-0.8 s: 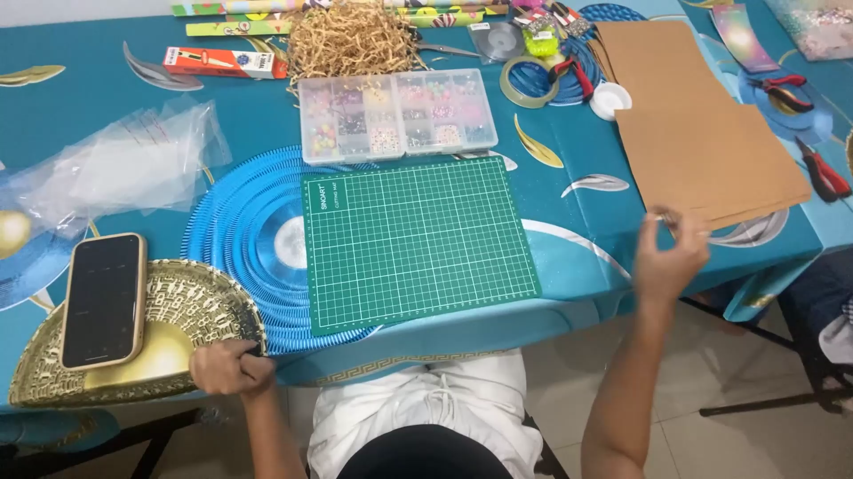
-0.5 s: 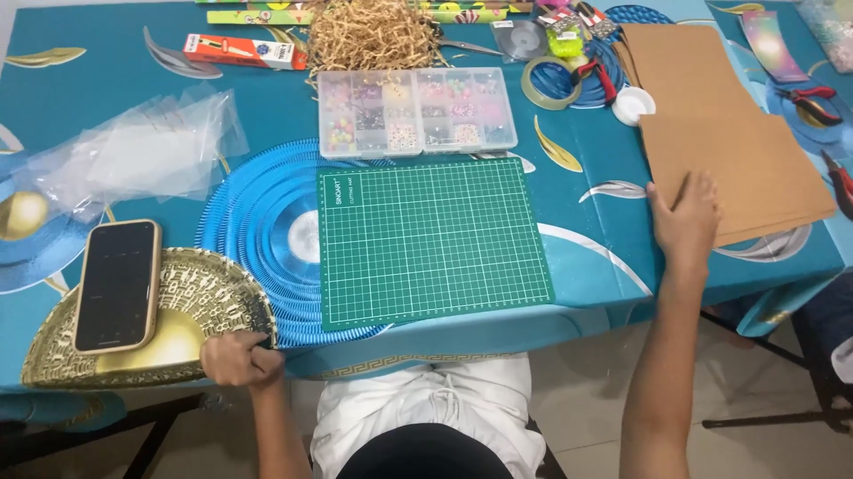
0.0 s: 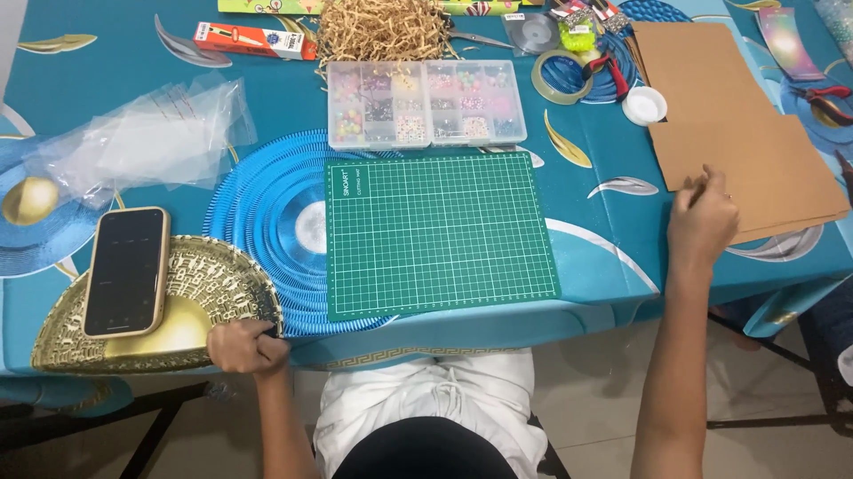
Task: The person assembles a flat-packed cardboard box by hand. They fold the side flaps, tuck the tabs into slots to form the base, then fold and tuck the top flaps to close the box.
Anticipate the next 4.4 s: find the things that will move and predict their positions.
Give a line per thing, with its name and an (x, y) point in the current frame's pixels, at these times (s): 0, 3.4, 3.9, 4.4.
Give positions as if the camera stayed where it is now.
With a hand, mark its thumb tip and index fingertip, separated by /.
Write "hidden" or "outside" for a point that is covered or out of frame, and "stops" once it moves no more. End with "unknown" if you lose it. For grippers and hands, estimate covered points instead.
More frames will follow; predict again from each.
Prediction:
brown cardboard box blank: (726, 141) hidden (419, 229) (408, 220)
left hand: (248, 333)/(270, 320) (262, 309)/(279, 278) (309, 278)/(306, 264) (354, 257)/(326, 217)

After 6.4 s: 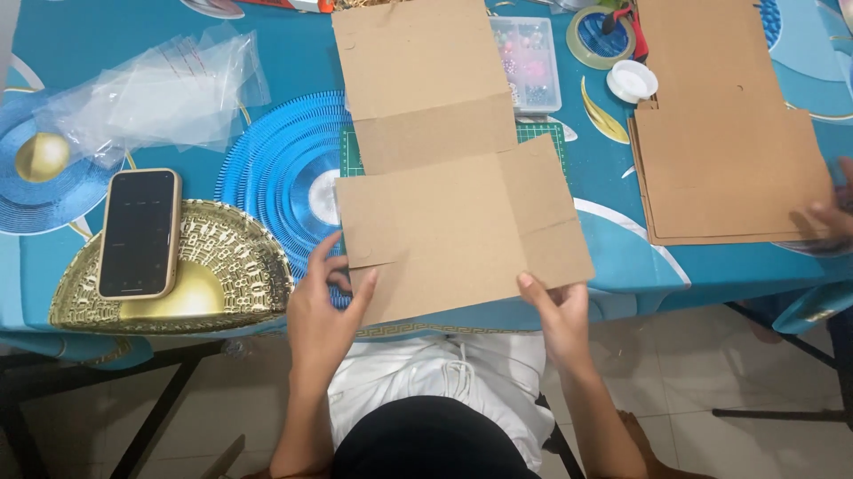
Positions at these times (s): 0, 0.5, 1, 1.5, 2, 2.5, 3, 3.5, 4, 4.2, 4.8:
brown cardboard box blank: (440, 170) (457, 165) (464, 163) (463, 162) (451, 170) stops
left hand: (372, 277)/(338, 236) (356, 245)/(350, 197) (351, 229)/(346, 189) (356, 237)/(344, 193) (333, 243)/(311, 198) (348, 243)/(334, 201) (396, 251)/(398, 201) (389, 244)/(412, 201) (375, 336)/(401, 238) (361, 327)/(376, 245) (356, 252)/(365, 233)
right hand: (523, 272)/(541, 253) (576, 253)/(578, 210) (562, 250)/(599, 205) (567, 256)/(593, 212) (578, 269)/(581, 248) (614, 262)/(583, 211) (535, 274)/(520, 200) (496, 258)/(500, 207) (525, 290)/(518, 268) (549, 278)/(545, 268) (540, 257)/(542, 246)

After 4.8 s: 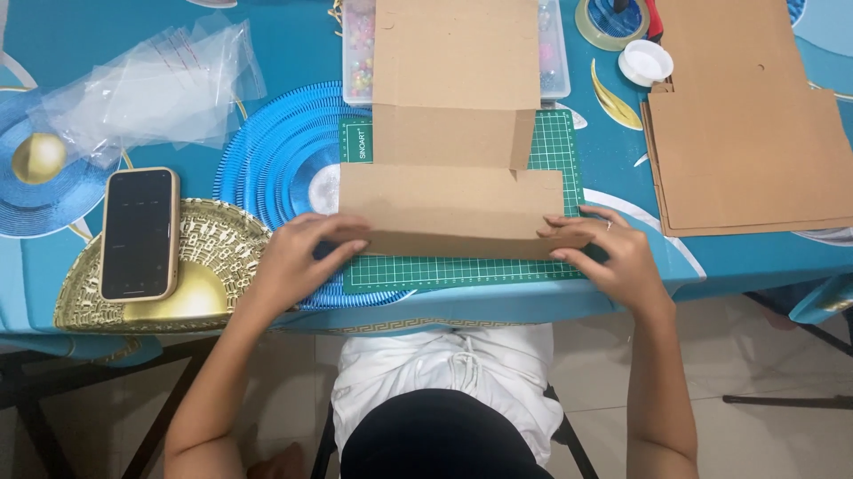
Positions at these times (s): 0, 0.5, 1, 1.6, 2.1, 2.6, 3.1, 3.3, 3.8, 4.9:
brown cardboard box blank: (452, 162) (453, 162) (452, 164) (452, 167) (450, 165) (452, 162) (445, 160) (430, 159) (427, 157) (400, 147)
left hand: (358, 248)/(367, 228) (370, 231)/(357, 188) (378, 244)/(384, 201) (406, 242)/(387, 213) (421, 243)/(410, 226) (462, 268)/(444, 260) (463, 258)/(437, 261) (458, 256)/(434, 258) (496, 261)/(474, 239) (455, 220)/(453, 227)
right hand: (548, 250)/(550, 239) (546, 231)/(550, 214) (522, 244)/(526, 207) (522, 269)/(520, 205) (526, 228)/(507, 187) (525, 224)/(502, 188) (546, 222)/(531, 186) (532, 233)/(533, 191) (498, 255)/(499, 219) (481, 235)/(477, 239)

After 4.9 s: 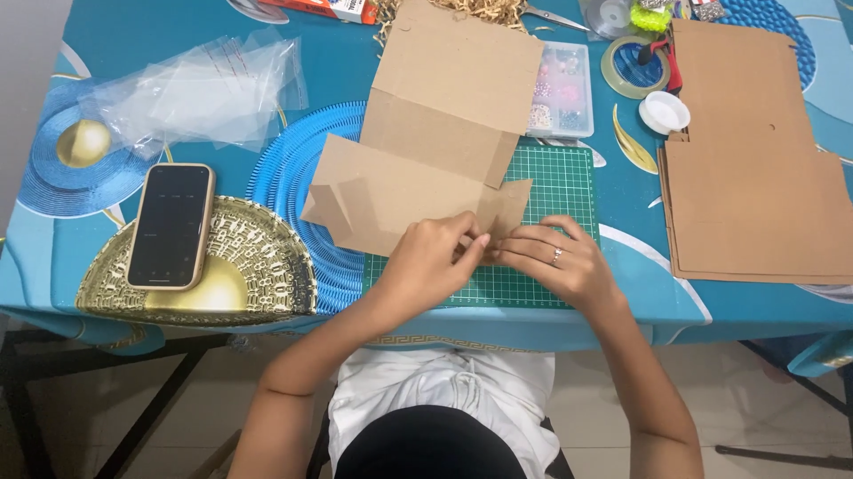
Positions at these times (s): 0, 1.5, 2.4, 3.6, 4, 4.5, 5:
brown cardboard box blank: (433, 166) (444, 163) (456, 172) (456, 177) (467, 185) (464, 182) (460, 176)
left hand: (480, 239)/(476, 246) (485, 227)/(477, 236) (482, 251)/(470, 272) (488, 245)/(480, 267) stops
right hand: (502, 256)/(497, 260) (494, 258)/(496, 260) (502, 254)/(501, 260) (493, 269)/(489, 268) (496, 276)/(497, 271) (490, 271)/(493, 274) (491, 263)/(493, 264)

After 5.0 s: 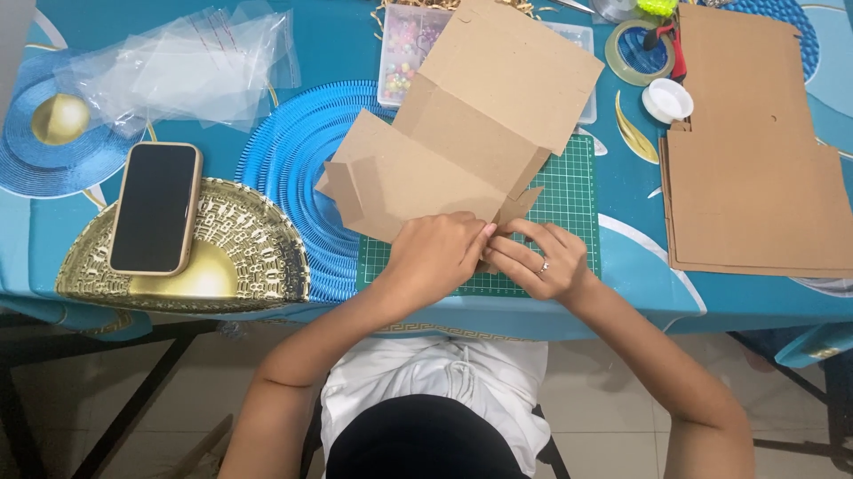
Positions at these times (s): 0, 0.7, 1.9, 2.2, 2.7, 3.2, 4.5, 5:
brown cardboard box blank: (458, 162) (463, 157) (477, 150) (508, 212) (518, 189) stops
left hand: (487, 230)/(472, 255) (487, 230)/(477, 251) (404, 236)/(445, 240) (396, 247)/(436, 258) (440, 230)/(443, 223) (442, 235)/(446, 219) (442, 234)/(449, 225) (444, 212)/(440, 215)
right hand: (489, 252)/(491, 254) (489, 250)/(486, 252) (457, 275)/(460, 278) (452, 309)/(445, 307) (460, 228)/(459, 237) (452, 236)/(449, 243) (460, 231)/(455, 239) (451, 237)/(456, 239)

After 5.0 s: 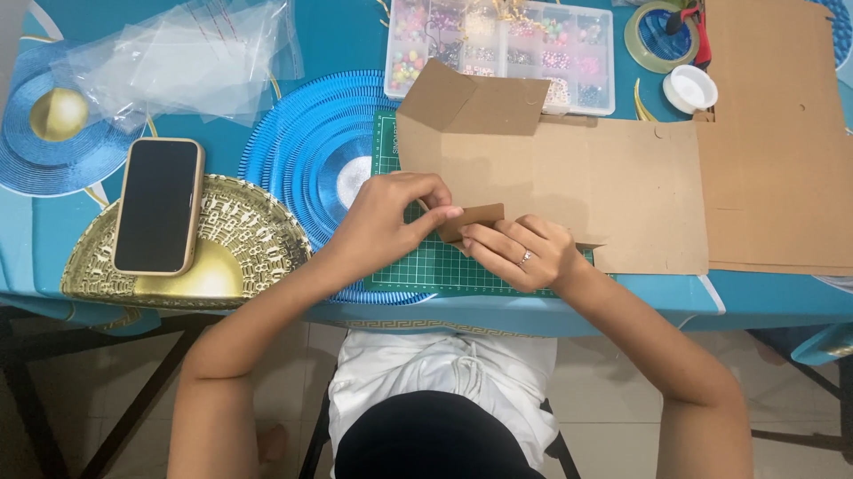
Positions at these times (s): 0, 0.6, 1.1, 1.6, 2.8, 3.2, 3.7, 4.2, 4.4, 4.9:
brown cardboard box blank: (541, 184) (541, 184) (543, 183) (545, 183) (548, 183) (551, 179) (548, 179) (558, 181) (557, 181) (572, 226)
left hand: (457, 212)/(453, 215) (459, 215)/(456, 222) (464, 216)/(463, 220) (472, 227)/(469, 228) (474, 225)/(480, 230) (461, 244)/(474, 230) (465, 240)/(476, 229) (458, 147)/(468, 125) (453, 122)/(457, 104) (466, 137)/(460, 112)
right hand: (464, 239)/(469, 240) (470, 234)/(469, 246) (468, 231)/(474, 249) (474, 237)/(471, 254) (476, 230)/(484, 245) (475, 225)/(483, 231) (524, 234)/(526, 217) (534, 246)/(529, 234) (546, 187)/(540, 172) (499, 189)/(471, 181)

